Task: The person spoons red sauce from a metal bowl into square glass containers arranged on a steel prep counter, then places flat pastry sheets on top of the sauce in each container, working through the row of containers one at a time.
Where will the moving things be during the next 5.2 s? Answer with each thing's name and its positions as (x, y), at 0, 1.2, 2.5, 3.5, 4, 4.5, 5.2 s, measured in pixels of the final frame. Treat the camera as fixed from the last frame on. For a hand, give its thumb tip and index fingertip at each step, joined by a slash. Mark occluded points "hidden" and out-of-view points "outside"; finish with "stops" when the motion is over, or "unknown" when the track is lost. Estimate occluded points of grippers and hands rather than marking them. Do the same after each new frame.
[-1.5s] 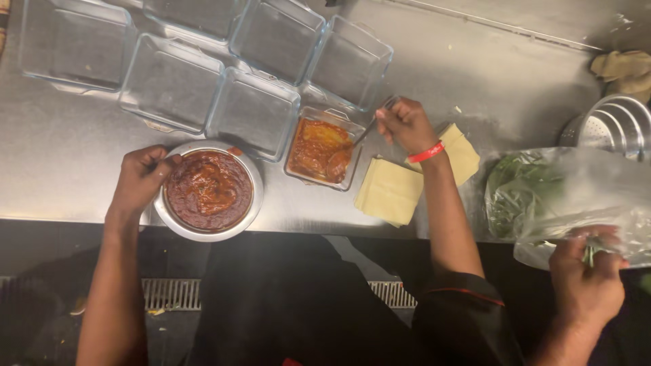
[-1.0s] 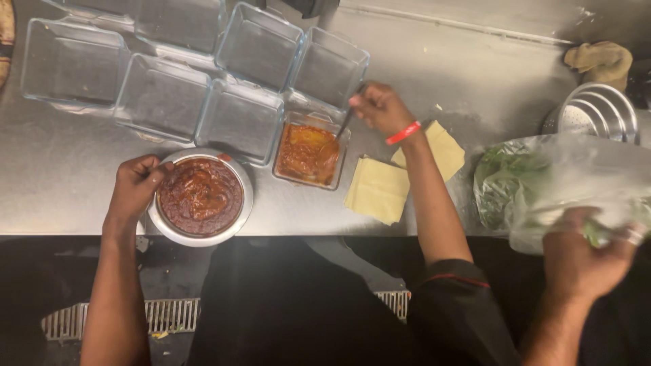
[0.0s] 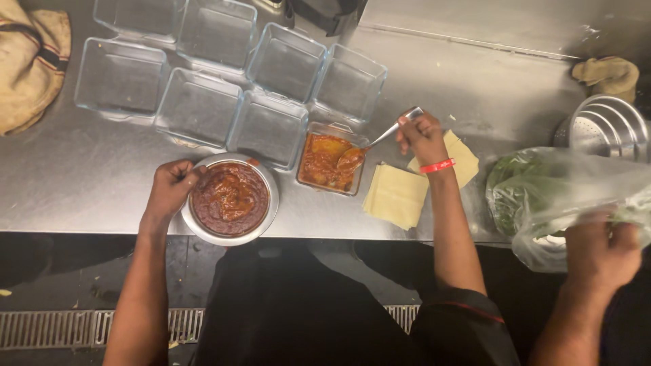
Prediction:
metal bowl of red sauce: (230, 199) (202, 204) (231, 206) stops
metal spoon: (378, 139) (256, 217) (293, 135) (296, 132) (297, 122) (289, 131) (281, 138)
left hand: (202, 168)/(192, 184) (181, 170)/(170, 185) (142, 184)/(145, 193) (149, 185)/(153, 196) (149, 186)/(152, 198) (158, 185)/(159, 187) (152, 184)/(154, 194)
right hand: (397, 119)/(398, 126) (288, 226)/(282, 222) (324, 126)/(320, 128) (325, 122)/(320, 120) (324, 114)/(318, 113) (297, 142)/(301, 123) (291, 153)/(281, 141)

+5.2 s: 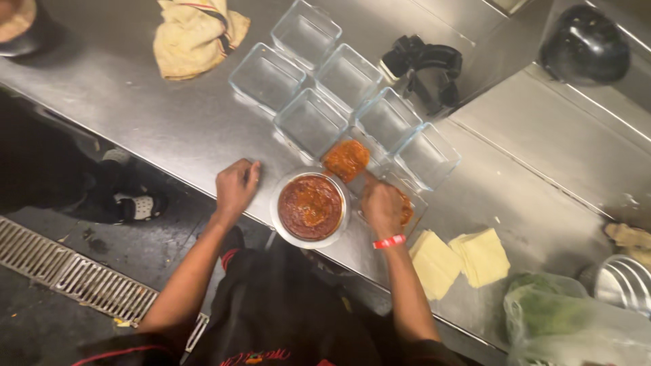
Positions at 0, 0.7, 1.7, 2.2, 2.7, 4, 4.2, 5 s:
metal bowl of red sauce: (310, 208) (296, 205) (231, 169) (242, 171) (266, 173) (273, 179) (267, 177) (237, 153)
metal spoon: (366, 174) (343, 176) (342, 181) (371, 184) (385, 165) (380, 181) (336, 180) (274, 175)
left hand: (258, 163)/(252, 171) (286, 175)/(292, 170) (211, 155)/(214, 144) (217, 157)/(219, 146) (224, 149)/(227, 146) (249, 157)/(246, 160) (244, 154)/(242, 158) (214, 128)/(218, 126)
right hand: (369, 189)/(364, 176) (345, 194)/(345, 174) (336, 201)/(342, 189) (380, 190)/(381, 186) (397, 169)/(394, 166) (394, 182)/(390, 176) (352, 191)/(352, 184) (285, 185)/(284, 180)

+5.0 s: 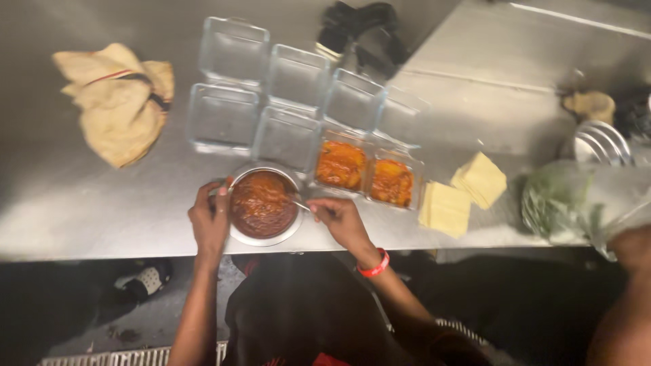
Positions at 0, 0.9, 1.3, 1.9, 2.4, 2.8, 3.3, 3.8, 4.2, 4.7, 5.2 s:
metal bowl of red sauce: (263, 205) (270, 200) (273, 199) (270, 199) (260, 201) (258, 199) (264, 199) (261, 201) (216, 200) (209, 201) (209, 201)
metal spoon: (298, 204) (317, 153) (310, 159) (307, 153) (300, 148) (291, 141) (294, 135) (307, 152) (295, 157) (309, 162) (320, 145)
left hand: (223, 191)/(221, 185) (218, 185)/(221, 178) (220, 183)/(224, 179) (218, 183)/(226, 180) (208, 186)/(221, 185) (207, 183)/(219, 183) (223, 185)/(224, 181) (231, 188)/(230, 178) (180, 190)/(180, 185) (172, 191)/(172, 183) (160, 187)/(167, 181)
right hand: (313, 209)/(308, 203) (329, 157)/(324, 150) (325, 158)/(318, 152) (321, 157)/(313, 152) (312, 155)/(305, 147) (308, 151)/(301, 142) (309, 147)/(304, 138) (319, 165)/(311, 154) (309, 170)/(303, 157) (320, 177)/(314, 165) (339, 141)/(327, 138)

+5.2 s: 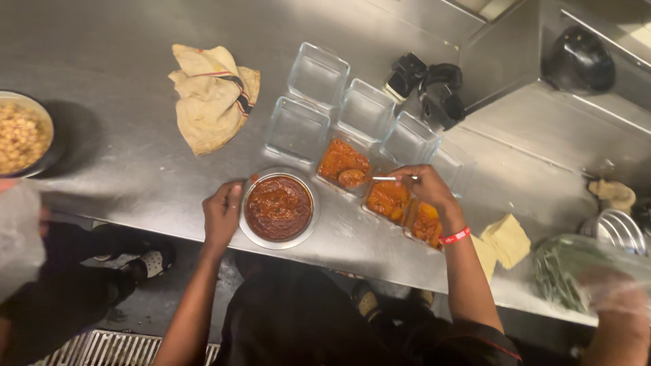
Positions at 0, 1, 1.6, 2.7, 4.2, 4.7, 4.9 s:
metal bowl of red sauce: (278, 208) (297, 202) (297, 202) (297, 202) (297, 202) (294, 202) (285, 200)
metal spoon: (378, 179) (384, 148) (395, 151) (396, 148) hidden (373, 174) (334, 180)
left hand: (238, 186)/(242, 181) (243, 192)/(245, 197) (241, 192)/(245, 197) (251, 199)/(248, 197) (249, 192)/(242, 194) (265, 210)/(264, 212) (256, 207)/(257, 212)
right hand: (397, 179)/(387, 174) (399, 140)/(390, 140) (416, 139)/(408, 137) (412, 143)/(407, 143) unknown

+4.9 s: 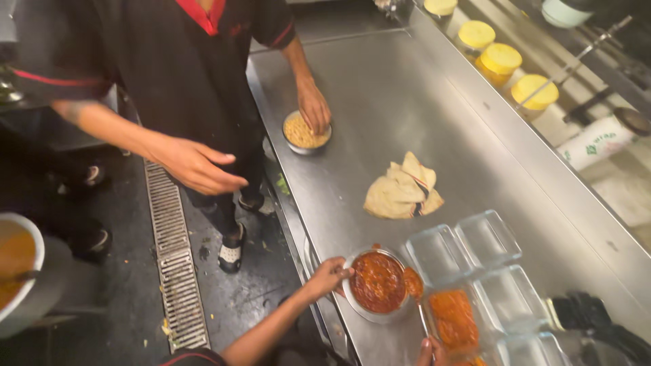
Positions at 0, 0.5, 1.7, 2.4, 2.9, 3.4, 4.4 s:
metal bowl of red sauce: (377, 284) (371, 241) (377, 235) (374, 237) stops
metal spoon: (422, 317) (395, 270) (448, 268) (438, 282) (433, 275) (430, 267) (422, 275)
left hand: (354, 268)/(350, 272) (350, 236)/(346, 242) (354, 199)/(355, 208) (353, 198)/(351, 209) stops
right hand: (429, 332)/(430, 330) (400, 289)/(404, 278) (442, 299)/(449, 282) (441, 300)/(439, 292) (434, 289)/(433, 280) (432, 287)/(433, 278) (415, 289)/(425, 284)

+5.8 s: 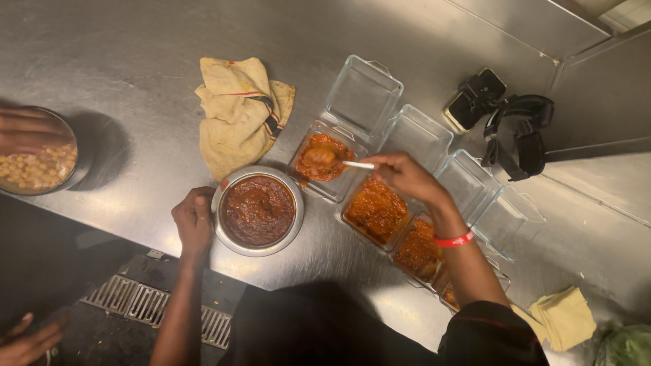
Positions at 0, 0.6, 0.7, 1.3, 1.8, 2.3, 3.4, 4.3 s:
metal bowl of red sauce: (257, 210) (258, 210) (258, 210) (257, 211) (257, 212) (255, 214) (319, 108) (276, 73)
metal spoon: (351, 164) (362, 158) (362, 168) (356, 159) (366, 167) (373, 160) (372, 134) (381, 125)
left hand: (201, 194)/(214, 192) (205, 195)/(214, 192) (205, 195)/(214, 192) (205, 196)/(213, 191) (208, 197)/(213, 194) (225, 231)/(223, 234) (288, 126)/(290, 114) (251, 88)/(253, 83)
right hand: (369, 176)/(353, 167) (397, 159)/(378, 156) (395, 161)/(376, 159) (381, 154)/(365, 152) (397, 167)/(379, 161) (389, 157)/(372, 158) (397, 164)/(387, 142) (398, 135)/(388, 125)

